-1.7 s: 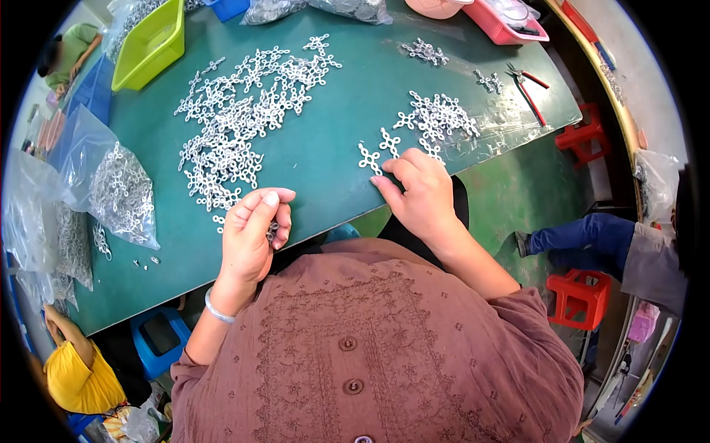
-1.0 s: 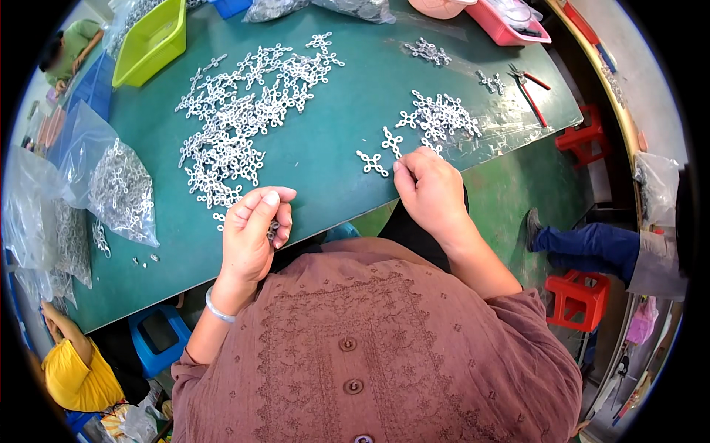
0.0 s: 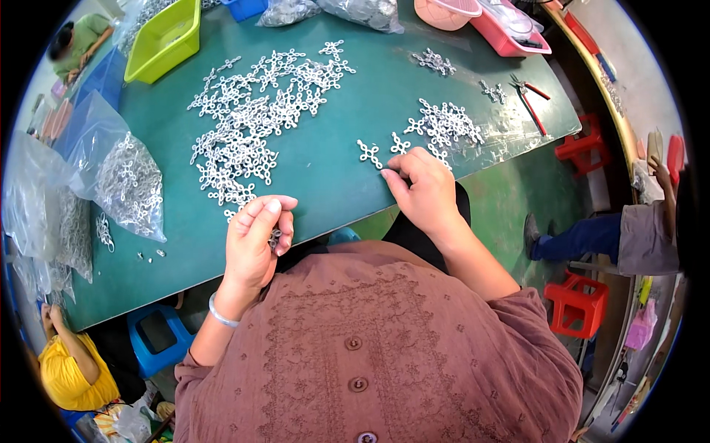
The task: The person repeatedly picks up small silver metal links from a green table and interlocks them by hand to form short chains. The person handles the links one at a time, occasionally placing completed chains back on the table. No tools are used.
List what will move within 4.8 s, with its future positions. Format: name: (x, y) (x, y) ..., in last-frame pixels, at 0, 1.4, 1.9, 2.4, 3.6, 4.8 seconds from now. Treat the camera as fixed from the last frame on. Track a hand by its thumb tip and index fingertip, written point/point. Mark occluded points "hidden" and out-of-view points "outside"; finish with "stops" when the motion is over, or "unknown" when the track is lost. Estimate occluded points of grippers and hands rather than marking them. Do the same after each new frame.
bunch of silver links: hidden (238, 246) (242, 238) (257, 227) (250, 232) (247, 231)
silver cross-shaped link: (369, 154) (378, 140) stops
silver cross-shaped link: hidden hidden (277, 172) (274, 194) (259, 202) hidden
right hand: (386, 176)/(394, 172) (292, 171)/(291, 162) (294, 176)/(297, 170) (293, 197)/(291, 202) (284, 206)/(283, 209) (290, 153)/(293, 153)

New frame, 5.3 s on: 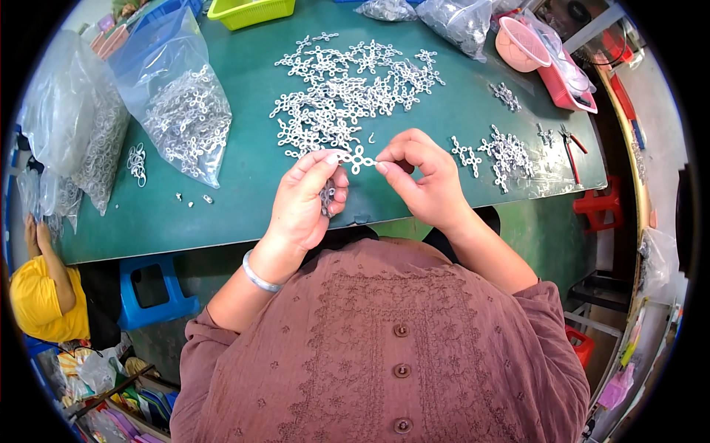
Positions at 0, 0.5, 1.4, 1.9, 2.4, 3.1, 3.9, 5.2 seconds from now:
bunch of silver links: (327, 197) (328, 199) (324, 201) (303, 207) (310, 219) (319, 216) (324, 210) hidden
silver cross-shaped link: (357, 159) (358, 163) (398, 170) (396, 170) (322, 202) hidden hidden hidden
silver cross-shaped link: hidden hidden hidden hidden (334, 165) (361, 168) (356, 175) (411, 175)
left hand: (331, 156)/(338, 159) (331, 158)/(341, 161) (330, 163)/(348, 161) (300, 169)/(323, 169) (303, 181)/(327, 180) (325, 173)/(336, 172) (331, 169)/(339, 171) unknown
right hand: (384, 167)/(386, 162) (378, 175)/(373, 175) (417, 189)/(423, 183) (415, 186)/(419, 181) (357, 171)/(361, 163) (385, 178)/(389, 178) (378, 186)/(376, 187) (429, 187)/(433, 184)

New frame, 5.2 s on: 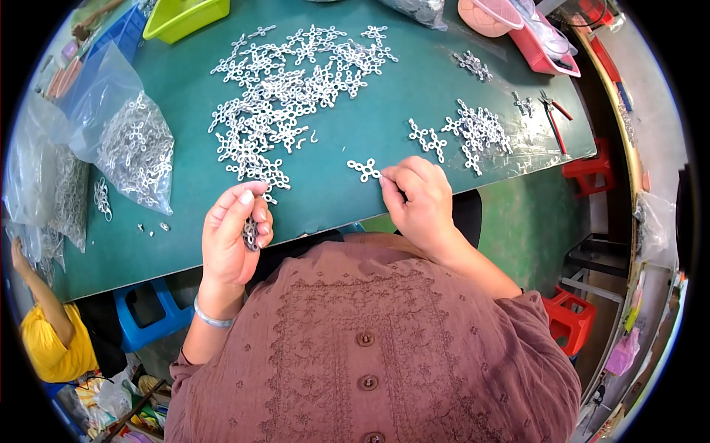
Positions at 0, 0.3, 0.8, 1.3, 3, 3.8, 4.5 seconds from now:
silver cross-shaped link: (365, 169) (380, 162) (380, 168) (380, 166) (417, 158) (421, 158) hidden
right hand: (387, 181)/(390, 177) (403, 174)/(403, 171) (409, 183)/(410, 173) (404, 179)/(407, 175) (428, 177)/(434, 173) (434, 186)/(435, 180) (417, 169)/(414, 147)

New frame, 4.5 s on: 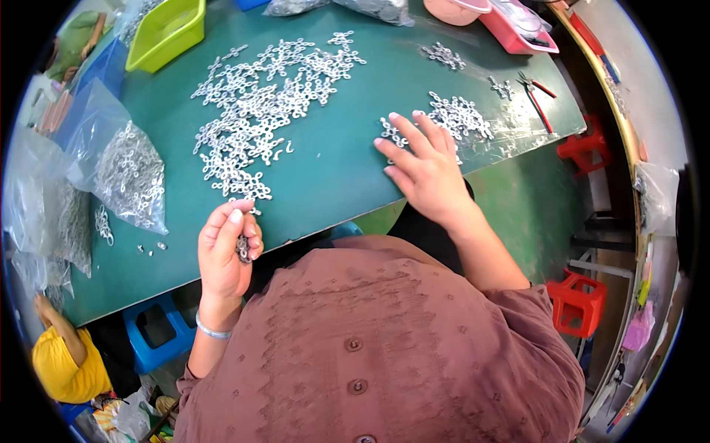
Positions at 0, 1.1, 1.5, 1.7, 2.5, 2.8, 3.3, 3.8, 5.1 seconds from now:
bunch of silver links: (242, 248) (215, 249) (222, 252) (235, 252) hidden hidden hidden hidden (249, 233)
silver cross-shaped link: (388, 130) (401, 118) stops
silver cross-shaped link: hidden (259, 186) (267, 190) (264, 197) (268, 202) (266, 203) (271, 198) stops
left hand: (234, 211)/(249, 204) (201, 221)/(210, 203) (216, 217)/(223, 207) (234, 211)/(240, 200) unknown
right hand: (396, 166)/(388, 146) (283, 198)/(288, 195) (291, 197)/(295, 197) (291, 202)/(296, 200) (288, 210)/(289, 210) (285, 213)/(285, 215) (283, 218)/(286, 218) (287, 216)/(291, 213) (291, 210)/(299, 207)

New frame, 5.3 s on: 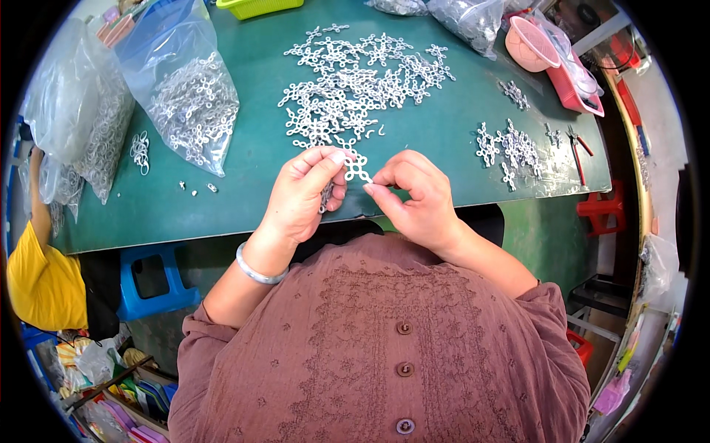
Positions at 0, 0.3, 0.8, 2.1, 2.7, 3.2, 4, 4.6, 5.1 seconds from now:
bunch of silver links: (325, 197) (318, 197) (271, 189) (304, 206) (305, 207) (301, 200) (292, 203) (252, 199) (238, 208)
silver cross-shaped link: (355, 167) (346, 170) (271, 178) hidden hidden hidden hidden hidden hidden
silver cross-shaped link: hidden hidden (324, 171) (337, 169) (335, 175) (313, 180) hidden hidden hidden
silver cross-shaped link: hidden hidden (348, 146) (348, 146) (348, 146) (348, 146) (402, 125) (504, 82) hidden
left hand: (339, 154)/(350, 159) (328, 153)/(338, 159) (263, 152)/(279, 147) (315, 161)/(323, 164) (313, 163)/(327, 162) (298, 157)/(310, 165) (295, 164)/(307, 158) (247, 163)/(260, 155) (226, 178)/(242, 171)
right hand: (373, 188)/(387, 186) (366, 192)/(377, 187) (345, 186)/(350, 181) (360, 186)/(362, 185) (357, 194)/(360, 186) (367, 168)/(371, 163) (420, 140)/(424, 139) (500, 81)/(506, 78) (332, 183)/(330, 175)

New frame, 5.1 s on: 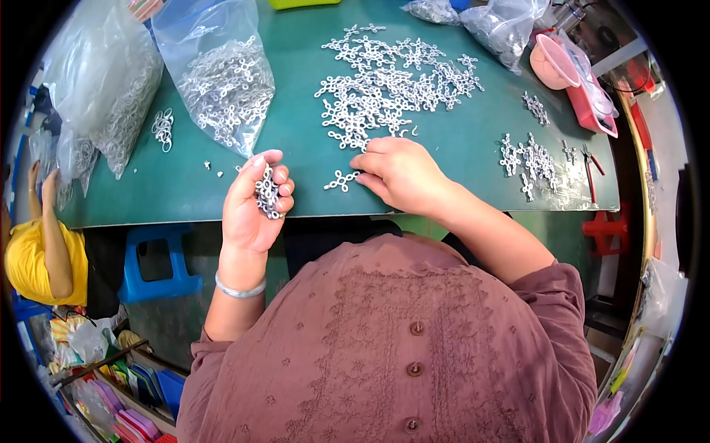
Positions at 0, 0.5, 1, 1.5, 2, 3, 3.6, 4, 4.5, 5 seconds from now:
bunch of silver links: (267, 193) (293, 209) (314, 198) (323, 199) (270, 134) hidden hidden hidden hidden hidden
silver cross-shaped link: (341, 181) (337, 172) (350, 169) (359, 162) hidden hidden hidden hidden hidden hidden
silver cross-shaped link: hidden hidden hidden hidden hidden hidden hidden (407, 116) (399, 102) (400, 100)
pile of silver links: (383, 86) (383, 86) (383, 86) (383, 86) (383, 86) (382, 91) (392, 118) stops
left hand: (258, 160)/(275, 156) (302, 167)/(308, 166) (326, 166)/(331, 163) (327, 163)/(338, 155) (259, 95)/(269, 92) (350, 109)/(349, 92) (387, 90)/(385, 85) (382, 104)/(385, 97) (386, 83)/(391, 91) (385, 81)/(389, 90)
right hand: (364, 177)/(362, 169) (368, 176)/(371, 170) (377, 178)/(379, 172) (378, 177)/(376, 154) (387, 166)/(385, 146) (396, 108)/(388, 86) (427, 122)/(424, 112) (424, 120)/(424, 116) (415, 105)/(410, 109) (419, 111)/(407, 119)

